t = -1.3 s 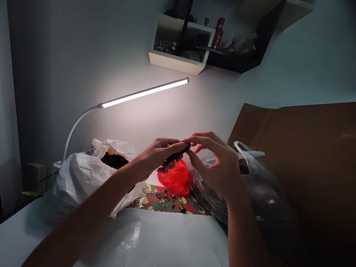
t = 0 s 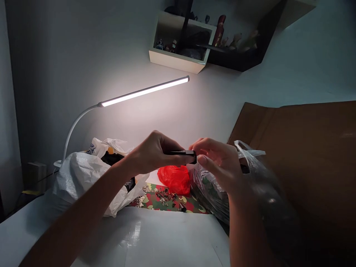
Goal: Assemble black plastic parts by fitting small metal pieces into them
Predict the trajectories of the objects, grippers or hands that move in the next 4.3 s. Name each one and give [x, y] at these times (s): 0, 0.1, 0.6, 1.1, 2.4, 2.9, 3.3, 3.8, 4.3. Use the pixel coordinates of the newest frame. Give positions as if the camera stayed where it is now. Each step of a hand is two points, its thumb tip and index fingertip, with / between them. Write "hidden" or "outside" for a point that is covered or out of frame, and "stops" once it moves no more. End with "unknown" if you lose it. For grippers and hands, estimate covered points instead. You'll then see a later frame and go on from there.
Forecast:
black plastic casing: [182, 156] [183, 159] [181, 155] [176, 151] [166, 139] [162, 135] [168, 137] [175, 144] [174, 143]
small metal piece: hidden hidden hidden hidden hidden [168, 165] [187, 140] [184, 143] [183, 141]
left hand: [196, 166]/[189, 164] [196, 169]/[191, 166] [193, 167]/[192, 162] [186, 155]/[182, 157] [166, 142]/[166, 139] [163, 133]/[166, 133] [170, 137]/[171, 143] [177, 146]/[170, 152] [178, 145]/[169, 149]
right hand: [194, 154]/[191, 156] [193, 159]/[192, 159] [187, 160]/[196, 161] [186, 151]/[190, 155] [166, 203]/[164, 203] [167, 166]/[169, 165] [187, 144]/[191, 142] [183, 144]/[184, 144] [185, 144]/[185, 144]

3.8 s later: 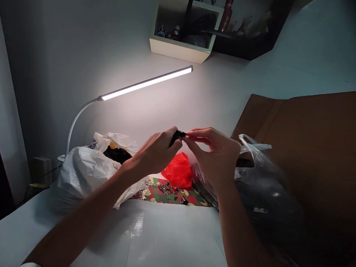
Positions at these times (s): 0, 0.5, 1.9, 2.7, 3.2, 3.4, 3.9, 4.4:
left hand: [179, 139]/[172, 145] [180, 138]/[171, 142] [197, 154]/[184, 153] [198, 140]/[186, 146] [191, 139]/[187, 146] [194, 144]/[190, 147] [193, 146]/[187, 149] [194, 150]/[187, 140]
right hand: [186, 137]/[187, 137] [187, 137]/[188, 137] [190, 136]/[187, 134] [191, 136]/[184, 131] [194, 135]/[185, 132] [193, 136]/[185, 132] [191, 135]/[186, 134] [190, 144]/[189, 140]

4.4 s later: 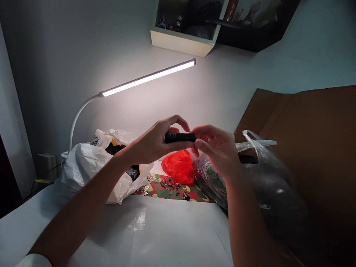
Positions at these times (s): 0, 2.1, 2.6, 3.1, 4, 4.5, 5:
left hand: [196, 145]/[189, 136] [174, 126]/[174, 119] [172, 122]/[173, 130] [174, 132]/[173, 142] [175, 133]/[173, 144] [175, 134]/[171, 144] [175, 134]/[167, 144]
right hand: [192, 140]/[191, 136] [259, 150]/[262, 151] [161, 181]/[174, 199] [132, 218]/[134, 212] [133, 215]/[134, 213] [136, 217]/[130, 218] [138, 207]/[133, 212]

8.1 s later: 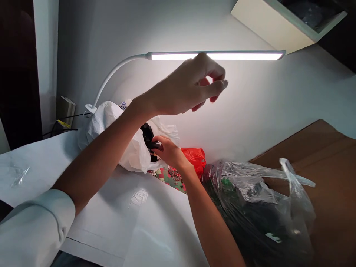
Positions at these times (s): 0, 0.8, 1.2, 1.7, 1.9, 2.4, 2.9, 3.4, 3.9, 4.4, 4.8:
black plastic casing: [156, 145] [280, 121] [277, 107] [270, 122] [267, 126] [273, 129] [270, 130] stops
small translucent white strip: hidden hidden [312, 130] [283, 128] [293, 131] [282, 138] [279, 138] [279, 138] [279, 138] [274, 136] [273, 138]
left hand: [227, 84]/[211, 104] [304, 135]/[289, 117] [300, 106]/[273, 110] [288, 110]/[265, 128] [293, 116]/[266, 131] [300, 120]/[271, 132] [296, 120]/[267, 132] [298, 122]/[267, 132] stops
right hand: [155, 150]/[151, 144] [271, 126]/[303, 116] [312, 124]/[327, 121] [286, 128]/[309, 126] [298, 129]/[321, 130] [295, 130]/[292, 132] [291, 131]/[291, 133] [292, 129]/[291, 133] [293, 130]/[288, 133] [284, 128]/[293, 130] [280, 129]/[293, 131]

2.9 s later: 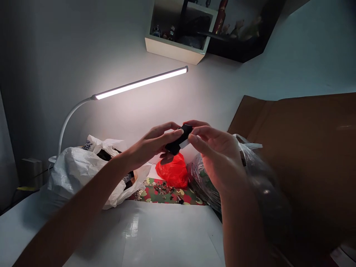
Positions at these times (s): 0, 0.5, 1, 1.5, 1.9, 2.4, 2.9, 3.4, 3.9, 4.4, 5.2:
black plastic casing: [179, 139] [179, 140] [179, 140] [179, 140] [180, 141] [185, 143] [174, 132] [168, 128] [171, 134] stops
small translucent white strip: [185, 143] [185, 144] [185, 143] [183, 143] [183, 144] [179, 139] [174, 134] [167, 126] [171, 134] [170, 133] [177, 135]
left hand: [186, 129]/[183, 140] [187, 130]/[184, 139] [187, 129]/[184, 139] [187, 130]/[184, 139] [187, 131]/[183, 140] [191, 134]/[189, 147] [181, 124]/[184, 131] [172, 116]/[180, 131] [178, 126]/[180, 134] [173, 123]/[181, 135] [175, 126]/[175, 136]
right hand: [188, 136]/[189, 138] [187, 135]/[189, 137] [188, 136]/[189, 137] [185, 135]/[188, 136] [185, 136]/[188, 136] [184, 140]/[196, 124] [172, 156]/[172, 156] [177, 198]/[174, 196] [174, 195]/[171, 193] [173, 199]/[168, 196] [166, 186]/[168, 183]

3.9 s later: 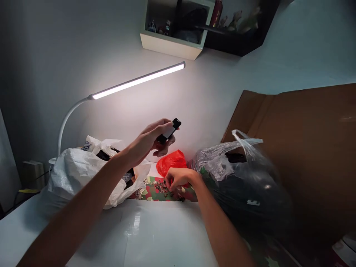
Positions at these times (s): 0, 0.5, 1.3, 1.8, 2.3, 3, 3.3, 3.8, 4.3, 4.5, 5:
black plastic casing: [169, 131] [168, 130] [170, 132] [165, 128] [170, 129] [167, 134] [172, 132] [170, 136] [174, 138] [172, 138] [177, 147]
small metal piece: hidden hidden [165, 181] [177, 137] [195, 128] [182, 138] [180, 135] [183, 130] [185, 130] [185, 132] [186, 139]
left hand: [175, 123]/[178, 131] [170, 120]/[179, 132] [172, 123]/[173, 133] [165, 118]/[174, 128] [178, 126]/[170, 128] [179, 143]/[169, 136] [179, 135]/[174, 137] [182, 134]/[179, 138] [185, 138]/[182, 139] [183, 138]/[176, 145] [190, 141]/[183, 159]
right hand: [174, 192]/[171, 190] [173, 196]/[169, 193] [167, 184]/[168, 180] [175, 138]/[178, 141] [189, 131]/[199, 135] [180, 137]/[188, 134] [177, 136]/[183, 135] [185, 129]/[185, 130] [189, 129]/[187, 132] [187, 130]/[186, 136] [186, 131]/[183, 137]

